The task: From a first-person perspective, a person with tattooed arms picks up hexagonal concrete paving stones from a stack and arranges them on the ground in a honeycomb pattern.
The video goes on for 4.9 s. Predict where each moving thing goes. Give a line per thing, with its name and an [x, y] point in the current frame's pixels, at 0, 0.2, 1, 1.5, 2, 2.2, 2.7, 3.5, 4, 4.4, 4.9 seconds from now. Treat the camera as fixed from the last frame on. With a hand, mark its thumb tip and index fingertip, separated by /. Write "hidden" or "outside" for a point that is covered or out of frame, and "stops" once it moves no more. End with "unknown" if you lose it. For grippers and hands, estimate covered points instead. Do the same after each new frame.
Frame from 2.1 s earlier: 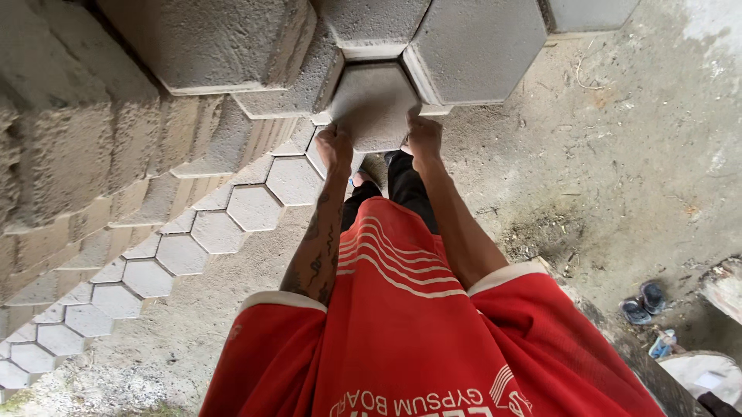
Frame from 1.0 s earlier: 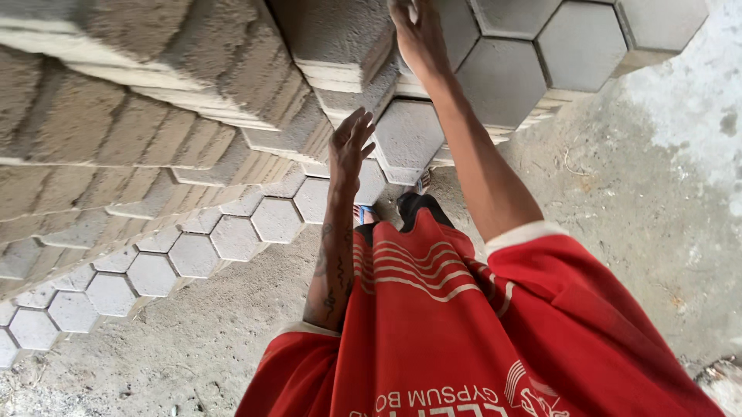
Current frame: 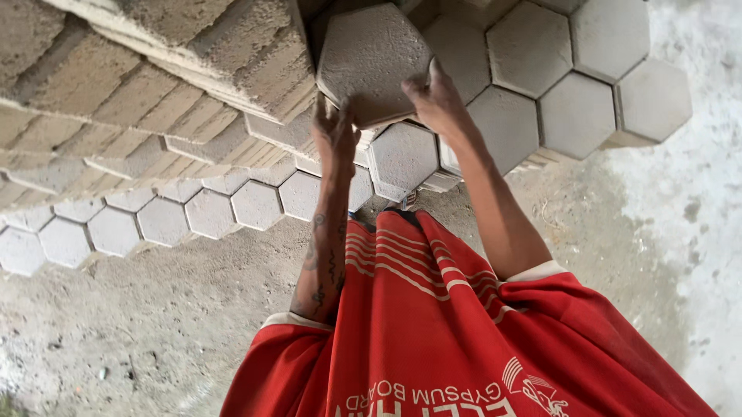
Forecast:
gray hexagonal concrete paver: [373, 64] [371, 68] [408, 153] [413, 173] [411, 158] [411, 158] [413, 154] [412, 152] [410, 166] [413, 167] [408, 173]
left hand: [349, 103]/[332, 87] [358, 114]/[321, 105] [391, 173]/[366, 139] [396, 175]/[381, 152] [389, 157]/[389, 170] [391, 155]/[394, 164] [387, 159]/[386, 153] [388, 159]/[376, 145] [397, 170]/[375, 154] [397, 196]/[390, 207] [393, 175]/[376, 176]
right hand: [405, 85]/[419, 74] [406, 71]/[436, 32] [442, 172]/[466, 146] [440, 183]/[456, 173] [440, 174]/[435, 180] [439, 174]/[430, 179] [444, 175]/[439, 177] [432, 180]/[442, 178] [443, 183]/[444, 192] [446, 174]/[454, 176] [430, 188]/[427, 203]

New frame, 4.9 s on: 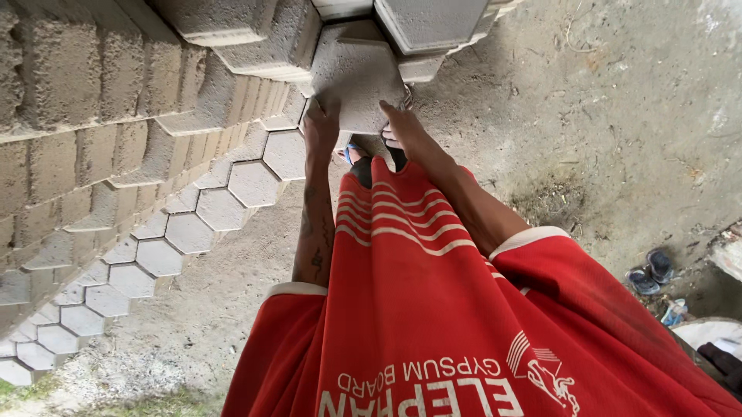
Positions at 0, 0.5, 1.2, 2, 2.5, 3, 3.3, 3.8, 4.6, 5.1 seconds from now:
gray hexagonal concrete paver: [358, 87] [361, 86] [354, 61] [352, 66] [352, 66] [352, 66] [352, 66] hidden hidden hidden
gray hexagonal concrete paver: [215, 13] [215, 13] [215, 13] [215, 13] outside [227, 17] [238, 13] [317, 78] [353, 56] [353, 51]
left hand: [334, 102]/[320, 110] [325, 99]/[312, 92] [323, 96]/[327, 110] [317, 102]/[316, 98] [246, 137]/[248, 120] [222, 79]/[233, 87] [241, 75]/[227, 67] [267, 103]/[264, 93] [312, 82]/[326, 93] [311, 79]/[321, 81]
right hand: [380, 98]/[392, 113] [386, 95]/[394, 113] [384, 64]/[386, 88] [355, 85]/[381, 75] outside [303, 2]/outside outside [335, 80]/[363, 40] [391, 75]/[384, 82] [397, 71]/[392, 73]

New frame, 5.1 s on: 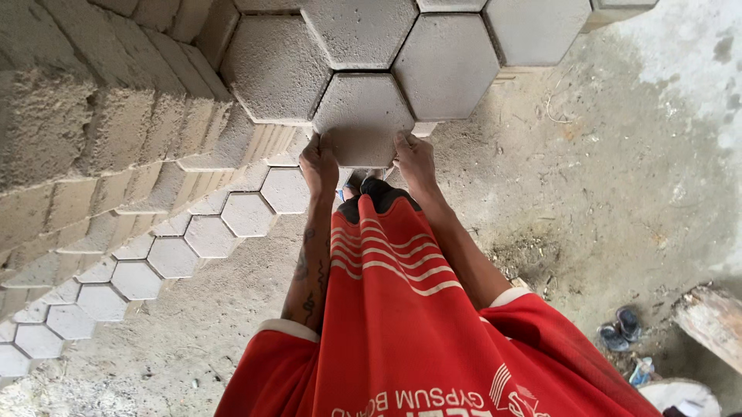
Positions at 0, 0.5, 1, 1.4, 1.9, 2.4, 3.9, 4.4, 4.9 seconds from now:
gray hexagonal concrete paver: [363, 119] [362, 122] [318, 189] stops
gray hexagonal concrete paver: hidden hidden outside outside outside outside [27, 321] [289, 257] [308, 192]
left hand: [323, 140]/[331, 141] [334, 163]/[329, 153] [60, 293]/[57, 248] outside outside outside [13, 388]/outside [264, 269]/[256, 247] [290, 201]/[283, 188]
right hand: [401, 141]/[396, 140] [398, 148]/[402, 139] [245, 186]/[285, 145] outside outside outside [87, 342]/[109, 319] [303, 267]/[326, 246] [324, 198]/[332, 186]

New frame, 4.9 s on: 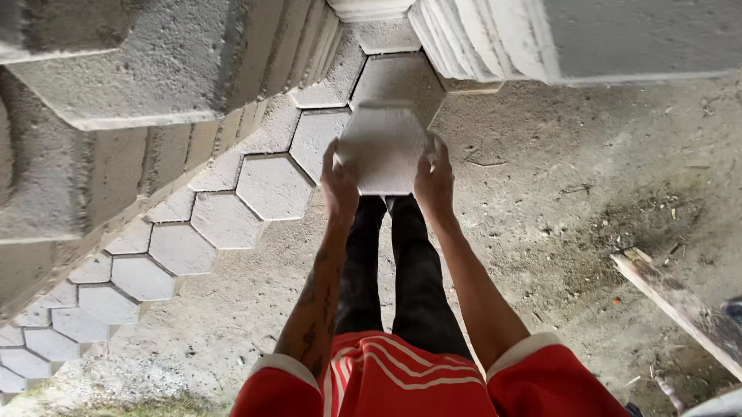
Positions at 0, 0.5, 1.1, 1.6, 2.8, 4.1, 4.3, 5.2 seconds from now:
gray hexagonal concrete paver: [383, 148] [386, 71] [383, 76] [379, 62] stops
left hand: [348, 167]/[335, 143] [348, 116]/[341, 110] [349, 108]/[340, 97] [325, 206]/[326, 208] unknown
right hand: [418, 160]/[429, 134] [420, 98]/[424, 81] [417, 101]/[413, 116] [412, 180]/[414, 164] unknown

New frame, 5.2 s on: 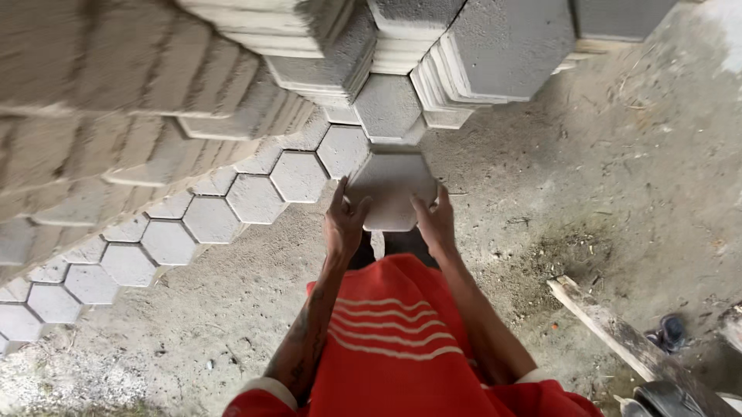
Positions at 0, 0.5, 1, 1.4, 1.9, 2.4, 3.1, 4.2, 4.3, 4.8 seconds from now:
gray hexagonal concrete paver: [392, 190] [388, 139] [381, 124] [382, 120] [385, 112] [384, 104] stops
left hand: [368, 201]/[343, 180] [374, 140]/[357, 127] [364, 135]/[365, 144] [367, 121]/[367, 126] [364, 120]/[367, 122] [355, 158]/[352, 150] [199, 152]/[203, 83] [252, 34]/[167, 48] [258, 28]/[197, 25] [251, 94]/[174, 39]
right hand: [411, 194]/[434, 174] [409, 130]/[424, 123] [408, 133]/[405, 131] [412, 125]/[407, 129] [413, 118]/[408, 127] [407, 156]/[412, 157] outside outside outside outside

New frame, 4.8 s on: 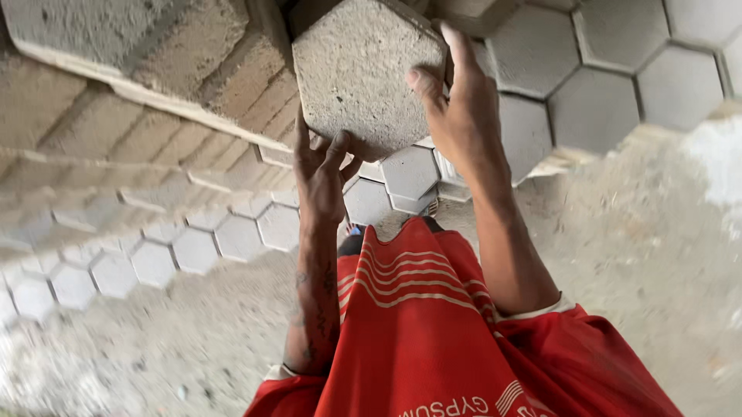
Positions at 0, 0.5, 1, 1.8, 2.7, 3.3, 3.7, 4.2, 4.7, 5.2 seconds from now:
gray hexagonal concrete paver: [369, 76] [376, 176] [401, 223] [419, 176] [415, 168] [409, 174] stops
gray hexagonal concrete paver: hidden hidden [341, 54] [341, 54] [341, 54] [341, 54] [341, 54] [334, 43] [362, 76] [371, 92]
left hand: [343, 134]/[306, 102] [332, 184]/[316, 149] [365, 228]/[361, 213] [393, 181]/[388, 180] [392, 180]/[384, 175] [381, 224]/[380, 217] [360, 177]/[365, 169] [341, 128]/[324, 112] [336, 120]/[334, 136] [332, 132]/[312, 114]
right hand: [413, 69]/[442, 25] [412, 185]/[426, 174] [420, 224]/[431, 216] [437, 182]/[441, 187] [433, 188]/[437, 185] [416, 231]/[417, 227] [409, 178]/[414, 171] [392, 32]/[391, 39] [435, 65]/[453, 41] [402, 69]/[416, 40]

